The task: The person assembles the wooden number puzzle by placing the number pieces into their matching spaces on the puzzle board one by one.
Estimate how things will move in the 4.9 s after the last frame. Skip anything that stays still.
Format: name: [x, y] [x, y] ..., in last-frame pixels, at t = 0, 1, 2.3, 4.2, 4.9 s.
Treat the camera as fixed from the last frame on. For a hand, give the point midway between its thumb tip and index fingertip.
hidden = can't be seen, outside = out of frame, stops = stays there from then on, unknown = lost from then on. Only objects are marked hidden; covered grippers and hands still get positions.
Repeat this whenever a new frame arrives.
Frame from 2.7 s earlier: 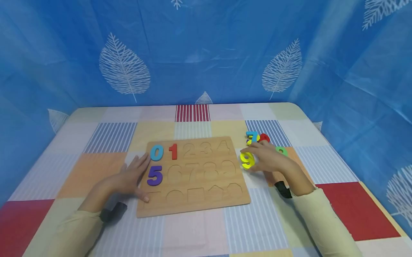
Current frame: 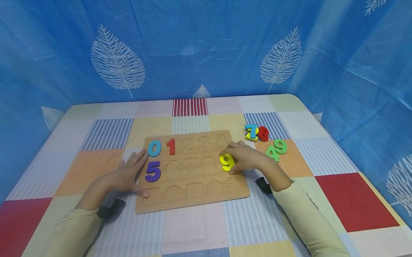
light blue number 7 piece: [252, 131] [253, 129] [247, 133] [191, 165] [190, 167]
right hand: [226, 165] [249, 129] [246, 133] [188, 168] [188, 171]

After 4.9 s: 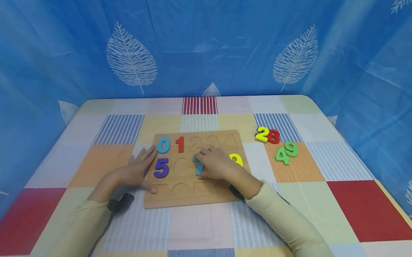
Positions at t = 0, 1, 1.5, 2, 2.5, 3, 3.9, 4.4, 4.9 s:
yellow number 2 piece: [262, 134] [262, 134] [262, 134] [262, 134] [263, 133] [262, 132] [263, 132] [258, 130] [249, 130]
right hand: [196, 169] [198, 166] [203, 162] [230, 139] [259, 127] [264, 131] [264, 133] [260, 131] [251, 131]

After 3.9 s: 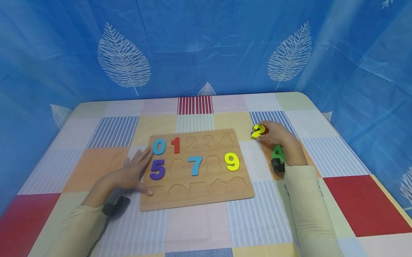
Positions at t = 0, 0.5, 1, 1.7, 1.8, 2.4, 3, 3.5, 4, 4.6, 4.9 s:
yellow number 2 piece: [258, 131] [254, 129] [245, 130] [223, 129] [218, 128] [194, 131] [192, 137] [191, 142] stops
right hand: [260, 131] [256, 130] [246, 130] [225, 129] [220, 129] [196, 131] [192, 138] [191, 142] [191, 144] [192, 145] [195, 145]

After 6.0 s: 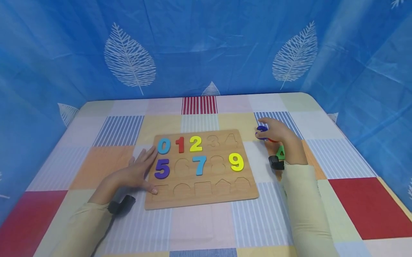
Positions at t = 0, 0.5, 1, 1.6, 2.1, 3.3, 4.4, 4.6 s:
purple number 3 piece: [262, 130] [262, 132] [261, 131] [244, 128] [224, 135] [214, 141] stops
right hand: [258, 128] [263, 133] [263, 133] [247, 129] [225, 136] [213, 143] [217, 143] [222, 144]

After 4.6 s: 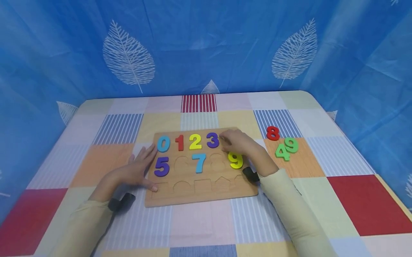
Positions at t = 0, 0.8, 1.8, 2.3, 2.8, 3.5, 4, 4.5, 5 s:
red number 8 piece: [273, 133] [272, 130] [272, 133] [270, 133] [258, 132] [234, 139] [220, 150] [219, 156] [219, 156]
right hand: [222, 142] [266, 130] [274, 134] [271, 133] [260, 133] [235, 140] [222, 151] [220, 157] [220, 157]

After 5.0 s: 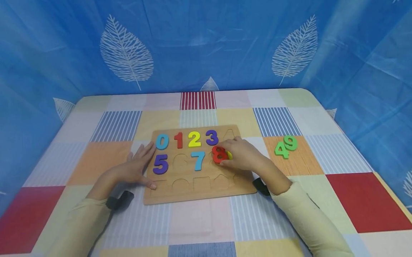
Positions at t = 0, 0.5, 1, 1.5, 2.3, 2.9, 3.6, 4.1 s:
green number 4 piece: [281, 150] [281, 150] [281, 150] [281, 150] [281, 149] [281, 148] [281, 148] [268, 141]
right hand: [220, 156] [219, 160] [217, 161] [221, 156] [262, 146] [279, 147] [280, 147] [269, 139]

